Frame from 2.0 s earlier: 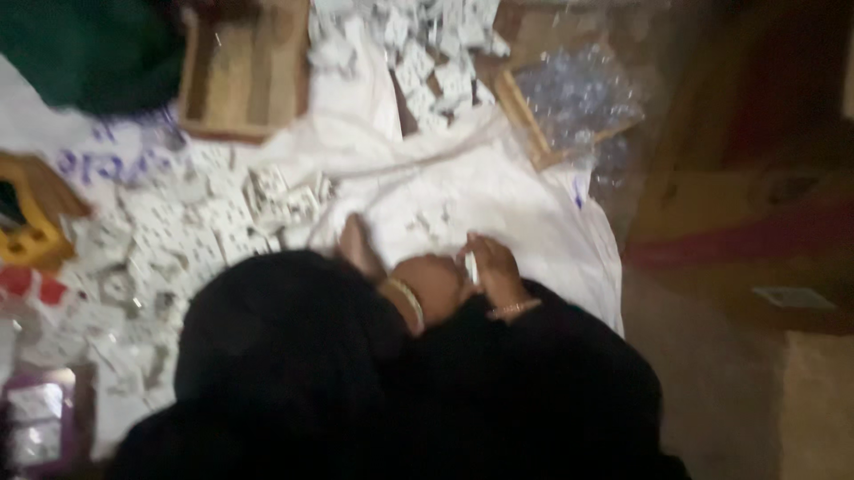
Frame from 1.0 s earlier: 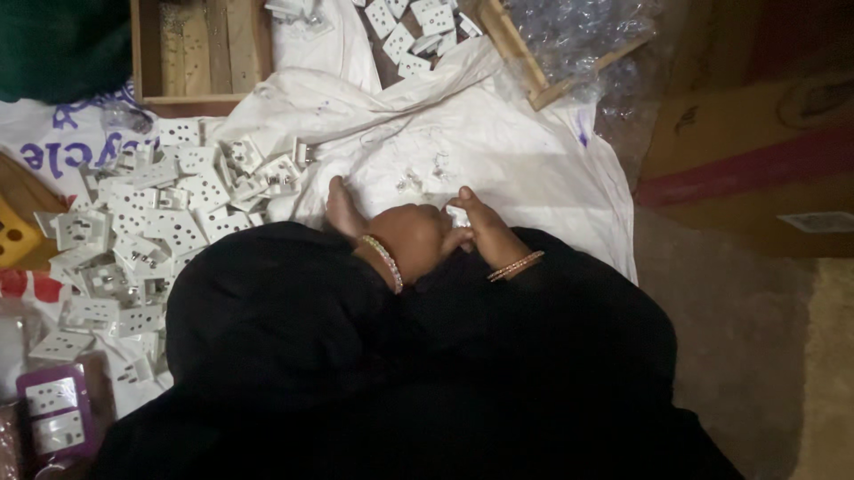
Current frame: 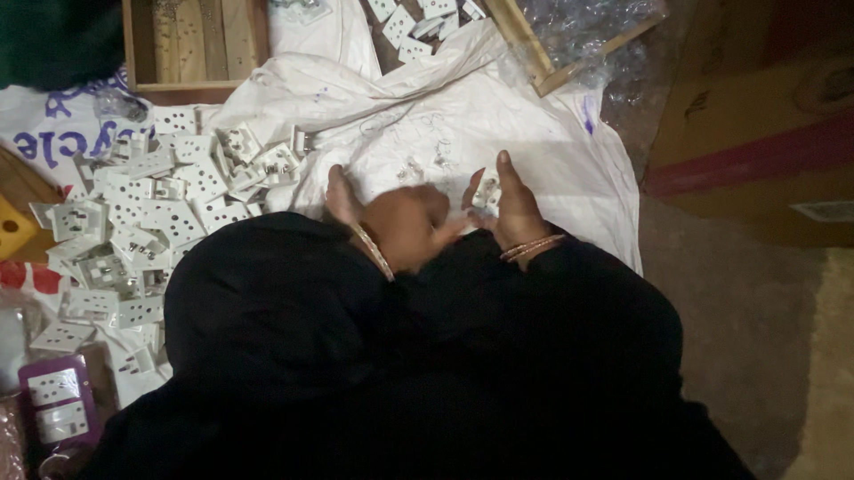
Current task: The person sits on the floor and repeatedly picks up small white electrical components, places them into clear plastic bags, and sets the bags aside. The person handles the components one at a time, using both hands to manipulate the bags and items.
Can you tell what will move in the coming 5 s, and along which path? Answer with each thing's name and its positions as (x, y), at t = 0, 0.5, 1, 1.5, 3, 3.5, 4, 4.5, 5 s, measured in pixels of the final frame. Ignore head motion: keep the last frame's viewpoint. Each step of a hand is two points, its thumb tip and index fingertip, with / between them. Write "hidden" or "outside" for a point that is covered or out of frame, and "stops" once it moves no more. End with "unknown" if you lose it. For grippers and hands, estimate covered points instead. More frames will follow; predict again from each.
white socket plate: (487, 192) (476, 209) (485, 195) (464, 190) (447, 206) (455, 195) (446, 219) (456, 231) (457, 194)
small clear plastic bag: hidden hidden (425, 170) (441, 167) (426, 172) (433, 171) (426, 164) (446, 191) (480, 169)
left hand: (470, 227)/(444, 223) (467, 215)/(464, 199) (442, 189)/(431, 155) (451, 193)/(446, 161) (447, 178)/(434, 183) (449, 179)/(435, 188) (438, 164)/(418, 166) (445, 201)/(442, 189) (463, 203)/(442, 197)
right hand: (506, 152)/(473, 183) (486, 168)/(460, 191) (500, 156)/(477, 182) (469, 184)/(464, 167) (443, 212)/(440, 201) (444, 211)/(449, 177) (441, 229)/(437, 159) (442, 196)/(436, 195) (474, 175)/(465, 166)

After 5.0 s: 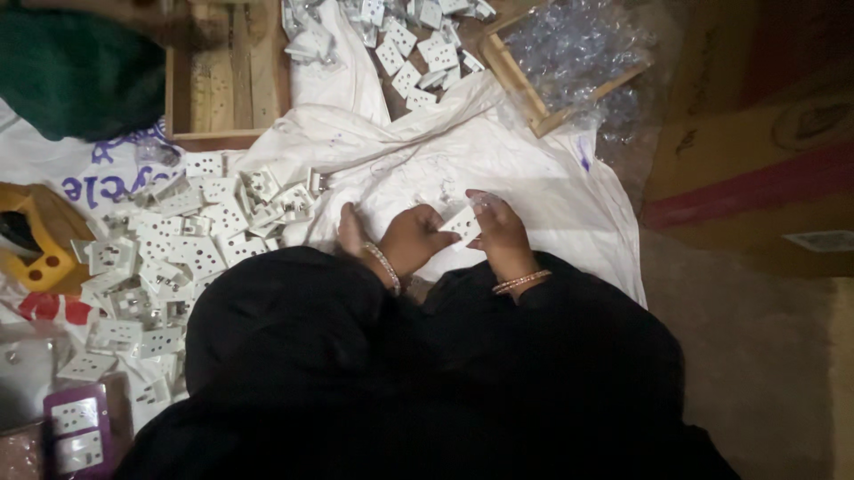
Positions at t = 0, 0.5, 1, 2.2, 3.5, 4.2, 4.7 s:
small clear plastic bag: (483, 203) (480, 220) hidden hidden hidden hidden hidden
white socket plate: (420, 100) (420, 100) (420, 100) (420, 100) (420, 100) (425, 93) (453, 59)
left hand: (467, 235)/(446, 229) (350, 172)/(350, 165) (347, 200)/(330, 184) (362, 180)/(360, 202) (316, 135)/(334, 150) (334, 148)/(343, 181) (340, 159)/(350, 181)
right hand: (478, 208)/(469, 200) (481, 205)/(470, 212) (468, 226)/(454, 217) (562, 88)/(573, 69) (400, 112)/(395, 22) (408, 109)/(393, 67) (426, 58)/(444, 25)

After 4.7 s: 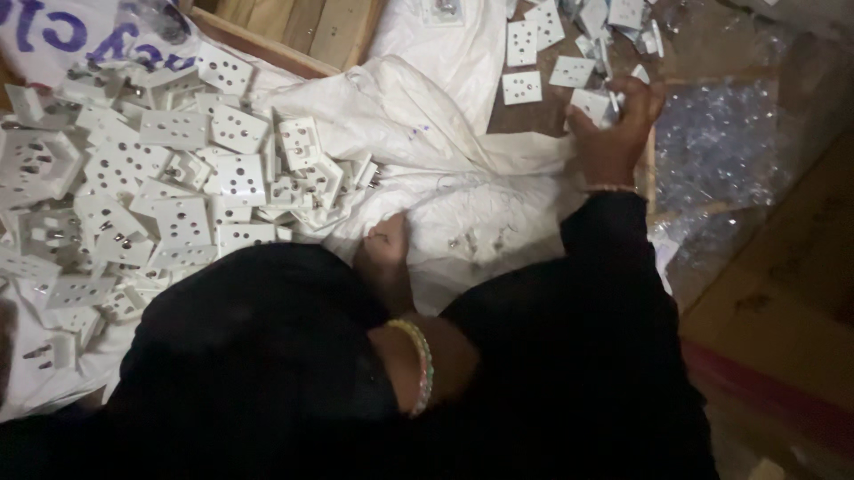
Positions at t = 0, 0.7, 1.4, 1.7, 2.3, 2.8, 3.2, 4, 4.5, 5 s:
white five-hole socket plate: (522, 88) (522, 88) (522, 88) (512, 86) (518, 95) (519, 101) (550, 125) (547, 296) hidden hidden
white five-hole socket plate: (571, 72) (571, 72) (563, 70) (556, 65) (548, 63) (544, 72) (571, 116) hidden hidden hidden
left hand: (405, 169)/(399, 186) (404, 187)/(397, 213) (410, 169)/(397, 202) (415, 167)/(404, 195) (417, 149)/(401, 161) (406, 153)/(399, 185) (413, 168)/(395, 202) (435, 225)/(415, 233) (455, 285)/(429, 281) (450, 247)/(427, 249)
right hand: (560, 86)/(606, 61) (511, 242)/(523, 199) (523, 63)/(551, 25) (470, 85)/(536, 29) (483, 88)/(522, 48) (484, 116)/(511, 61) (530, 113)/(571, 69) (522, 297)/(553, 262) (644, 362)/(666, 345) (500, 347)/(490, 321)

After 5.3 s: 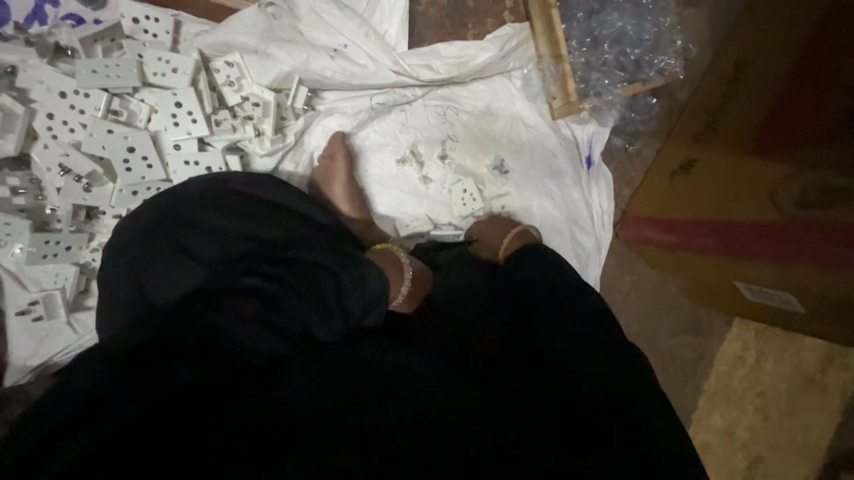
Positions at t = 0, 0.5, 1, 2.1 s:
left hand: (328, 85)/(329, 89) (470, 233)/(476, 181) (480, 206)/(464, 214) (477, 243)/(443, 242)
right hand: (460, 251)/(456, 242) (493, 206)/(487, 208) (484, 197)/(485, 176) (478, 190)/(477, 190)

